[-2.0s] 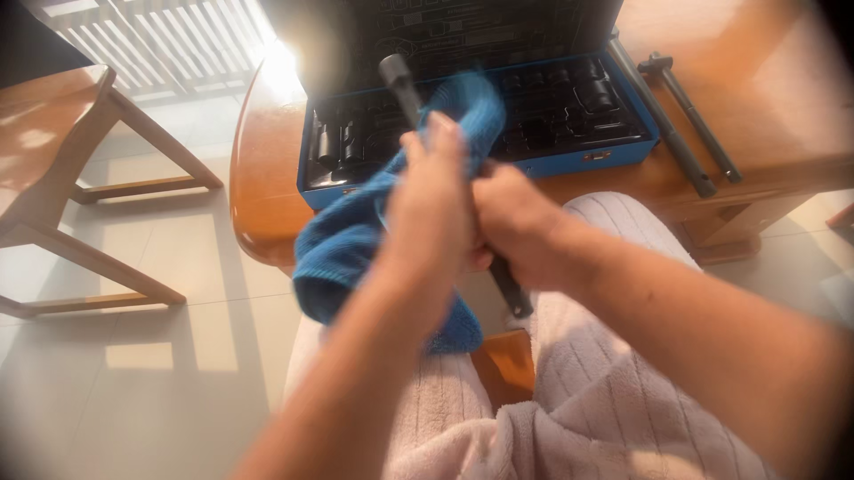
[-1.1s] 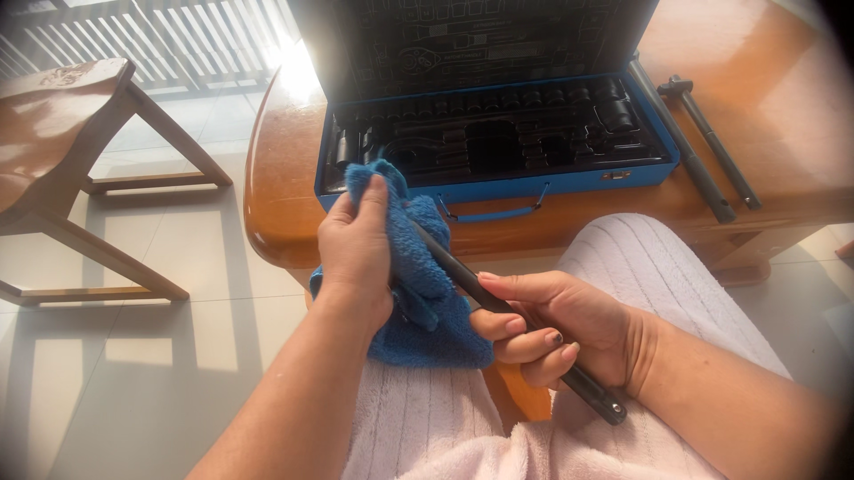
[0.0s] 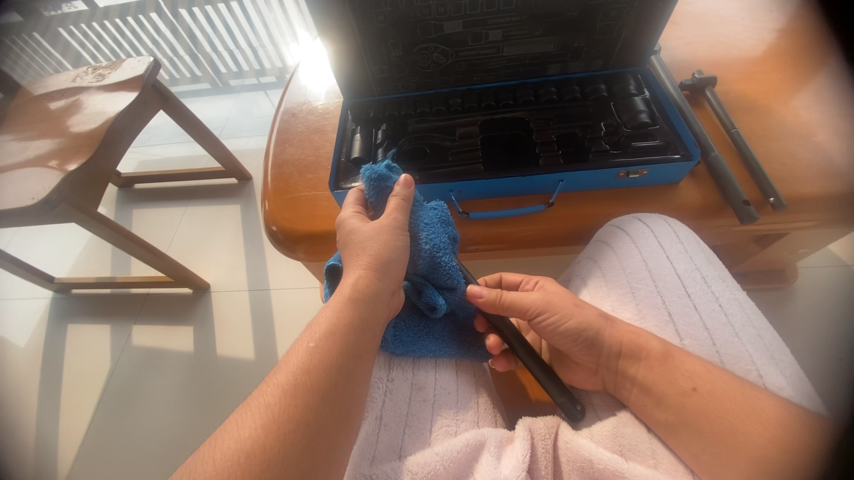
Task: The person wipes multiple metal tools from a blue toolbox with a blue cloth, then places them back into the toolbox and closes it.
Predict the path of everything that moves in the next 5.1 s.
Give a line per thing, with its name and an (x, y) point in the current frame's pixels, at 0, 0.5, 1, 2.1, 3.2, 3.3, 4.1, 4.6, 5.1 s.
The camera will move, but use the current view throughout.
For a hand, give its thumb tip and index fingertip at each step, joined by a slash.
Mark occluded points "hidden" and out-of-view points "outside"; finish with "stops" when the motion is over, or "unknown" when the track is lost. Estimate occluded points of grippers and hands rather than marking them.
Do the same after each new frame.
blue cloth: (423, 267) (422, 267) (437, 275) (433, 284) (485, 304) (485, 306) (465, 314) (399, 285) (390, 289)
black socket extension bar: (486, 307) (485, 314) (496, 305) (464, 284) (499, 234) (507, 236) (542, 211) (542, 217) (541, 220)
left hand: (402, 183)/(400, 194) (401, 185)/(402, 196) (438, 201)/(401, 187) (423, 196)/(444, 209) (525, 228)/(510, 242) (531, 234)/(518, 252) (520, 219)/(510, 261) (518, 229)/(482, 209) (515, 244)/(507, 212)
right hand: (469, 284)/(468, 305) (464, 280)/(463, 322) (483, 254)/(459, 302) (467, 268)/(460, 301) (511, 191)/(499, 214) (526, 188)/(507, 211) (550, 188)/(547, 188) (543, 191)/(548, 197) (541, 189)/(546, 196)

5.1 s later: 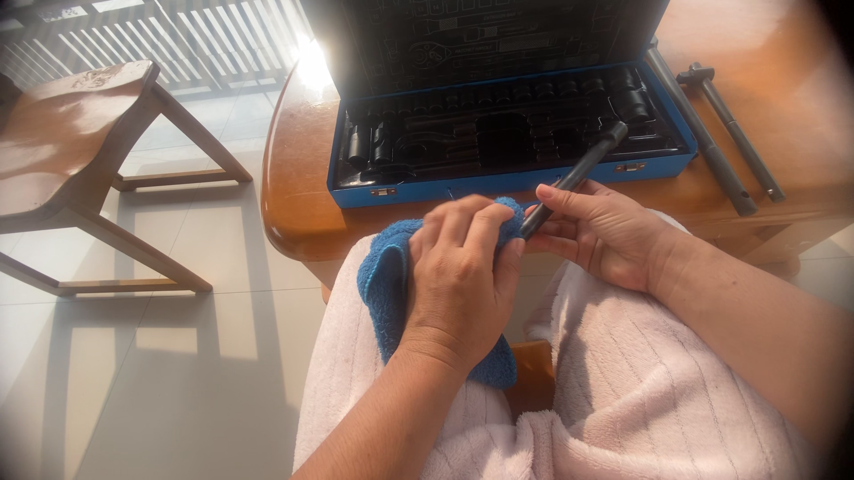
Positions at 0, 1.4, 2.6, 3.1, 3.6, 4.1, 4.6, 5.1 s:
blue cloth: (394, 287) (470, 318) (467, 323) (470, 327) (473, 324) (477, 348) (429, 356) (367, 292)
black socket extension bar: (540, 216) (547, 210) (546, 212) (541, 215) (541, 217) (535, 218) (485, 210) (466, 241)
left hand: (516, 240)/(508, 208) (529, 244)/(512, 253) (524, 231)/(518, 259) (535, 245)/(515, 271) (535, 248)/(513, 273) (522, 233)/(514, 285) (459, 250)/(432, 308) (490, 201)/(457, 163)
right hand: (540, 186)/(545, 192) (552, 186)/(552, 191) (551, 186)/(551, 190) (545, 186)/(546, 195) (543, 188)/(543, 199) (539, 191)/(530, 206) (491, 187)/(464, 179) (478, 234)/(450, 252)

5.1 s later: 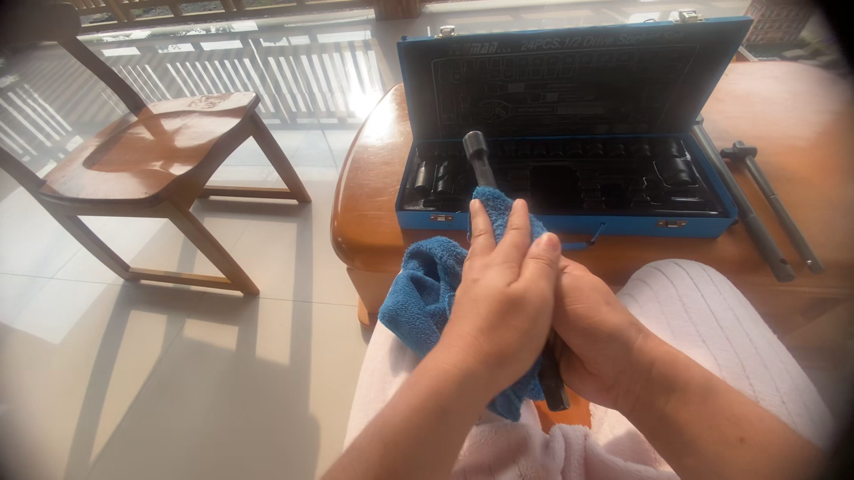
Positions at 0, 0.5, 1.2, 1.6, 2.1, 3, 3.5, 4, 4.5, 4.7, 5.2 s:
blue cloth: (430, 300) (513, 297) (478, 268) (468, 276) (516, 307) (474, 299) (538, 368) (541, 353) (543, 344) (535, 350) (521, 351)
black socket extension bar: (518, 267) (550, 287) (534, 287) (526, 298) (549, 282) (538, 316) (564, 291) (553, 276) (572, 256) (573, 258) (578, 267)
left hand: (550, 230)/(518, 198) (530, 170)/(462, 116) (455, 113)/(431, 133) (455, 112)/(438, 157) (527, 184)/(523, 201) (562, 320)/(527, 309) (589, 322)/(561, 344) (553, 274)/(545, 321) (536, 260)/(544, 246) (540, 288)/(525, 285) (549, 296)/(526, 313)
right hand: (531, 261)/(501, 276) (527, 249)/(498, 255) (534, 282)/(496, 284) (527, 293)/(500, 289) (562, 248)/(557, 302) (581, 239)/(556, 276) (582, 235)/(571, 243) (565, 263)/(546, 263) (578, 241)/(577, 252) (579, 245)/(572, 244) (590, 250)/(581, 246)

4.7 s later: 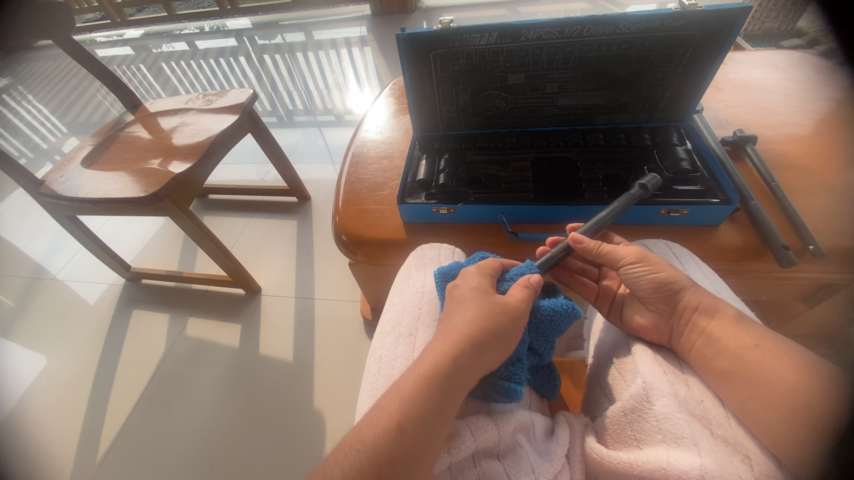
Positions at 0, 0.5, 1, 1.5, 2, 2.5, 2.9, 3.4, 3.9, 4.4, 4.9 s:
blue cloth: (531, 336) (518, 338) (518, 338) (484, 295) (518, 337) (543, 362) (544, 358) (495, 316) (491, 305) (492, 307) (489, 313)
black socket extension bar: (567, 247) (573, 254) (572, 255) (566, 277) (561, 256) (568, 264) (573, 228) (602, 121) (554, 149) (551, 151) (553, 159)
left hand: (535, 275)/(521, 274) (544, 283)/(523, 301) (540, 266)/(535, 302) (569, 310)/(531, 340) (522, 256)/(524, 298) (574, 298)/(554, 334) (567, 282)/(563, 332) (469, 232)/(505, 276) (459, 221)/(489, 261) (460, 225)/(496, 253) (462, 226)/(494, 250)
right hand: (572, 234)/(566, 234) (583, 239)/(575, 236) (585, 239)/(573, 239) (567, 250)/(573, 261) (574, 224)/(558, 223) (565, 232)/(567, 239) (580, 198)/(568, 204) (628, 138)/(621, 114) (574, 161)/(565, 147) (565, 162)/(562, 151) (762, 196)/(768, 201)

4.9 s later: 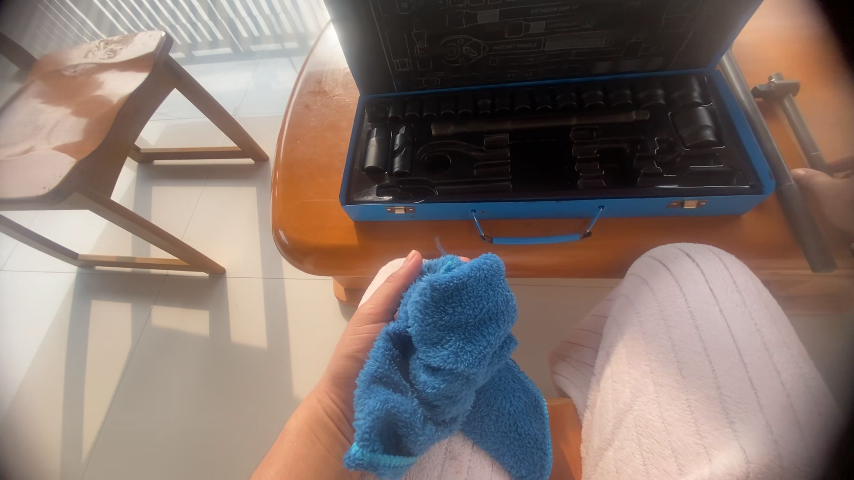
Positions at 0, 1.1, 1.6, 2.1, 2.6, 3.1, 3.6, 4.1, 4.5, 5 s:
blue cloth: (447, 367) (434, 338) (447, 349) (436, 345) (438, 350) (457, 358) (452, 357) (450, 363) (442, 376) (493, 397)
black sliding T-handle wrench: (814, 153) (500, 392) (516, 415) (509, 420) (509, 422) (524, 380) (508, 414) (517, 422) (517, 422) (545, 392)
left hand: (410, 248)/(457, 273) (332, 235)/(390, 222) (386, 222)/(445, 247) (374, 243)/(441, 267) (365, 250)/(437, 278) (406, 271)/(381, 225) (377, 256)/(385, 233) (358, 269)/(421, 268) (367, 265)/(431, 276) (446, 270)/(491, 272)
right hand: (806, 152)/(812, 157) (496, 357)/(499, 388) (525, 382)/(485, 418) (511, 380)/(497, 414) (510, 387)/(501, 416) (515, 366)/(519, 376) (495, 403)/(504, 407) (510, 385)/(526, 425) (516, 380)/(523, 419) (542, 348)/(573, 422)

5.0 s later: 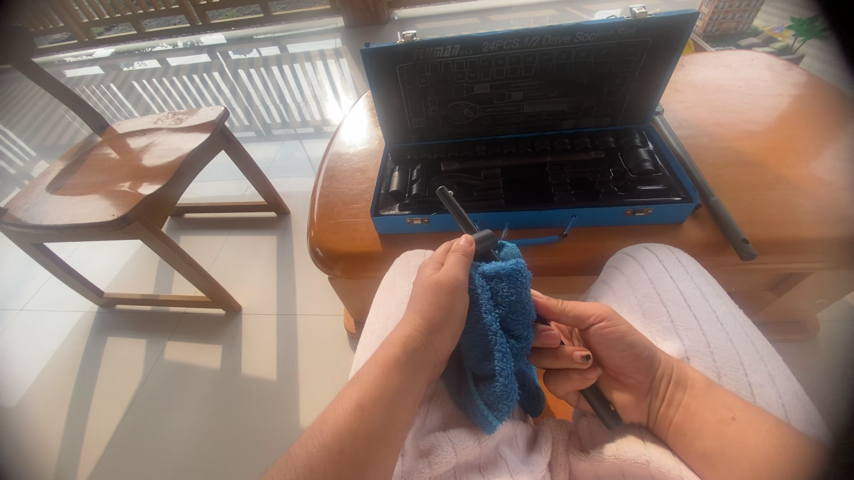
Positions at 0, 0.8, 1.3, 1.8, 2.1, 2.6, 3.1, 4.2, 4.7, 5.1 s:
blue cloth: (496, 333) (495, 347) (478, 296) (476, 294) (496, 301) (483, 317) (478, 316) (486, 304) (508, 334) (471, 338)
black sliding T-handle wrench: (534, 313) (527, 317) (519, 306) (531, 302) (550, 301) (538, 317) (532, 331) (502, 298) (528, 298) (559, 256)
left hand: (460, 232)/(491, 243) (502, 226)/(489, 195) (450, 212)/(456, 224) (474, 192)/(456, 219) (519, 236)/(497, 250) (469, 241)/(495, 266) (463, 238)/(484, 262) (519, 212)/(515, 239) (566, 285)/(537, 313) (491, 261)/(503, 293)
right hand: (530, 289)/(554, 332) (527, 293)/(542, 329) (532, 290)/(508, 315) (539, 285)/(510, 309) (558, 287)/(528, 305) (542, 296)/(530, 315) (536, 310)/(518, 335) (537, 270)/(515, 305) (605, 209)/(584, 229) (660, 196)/(637, 210)

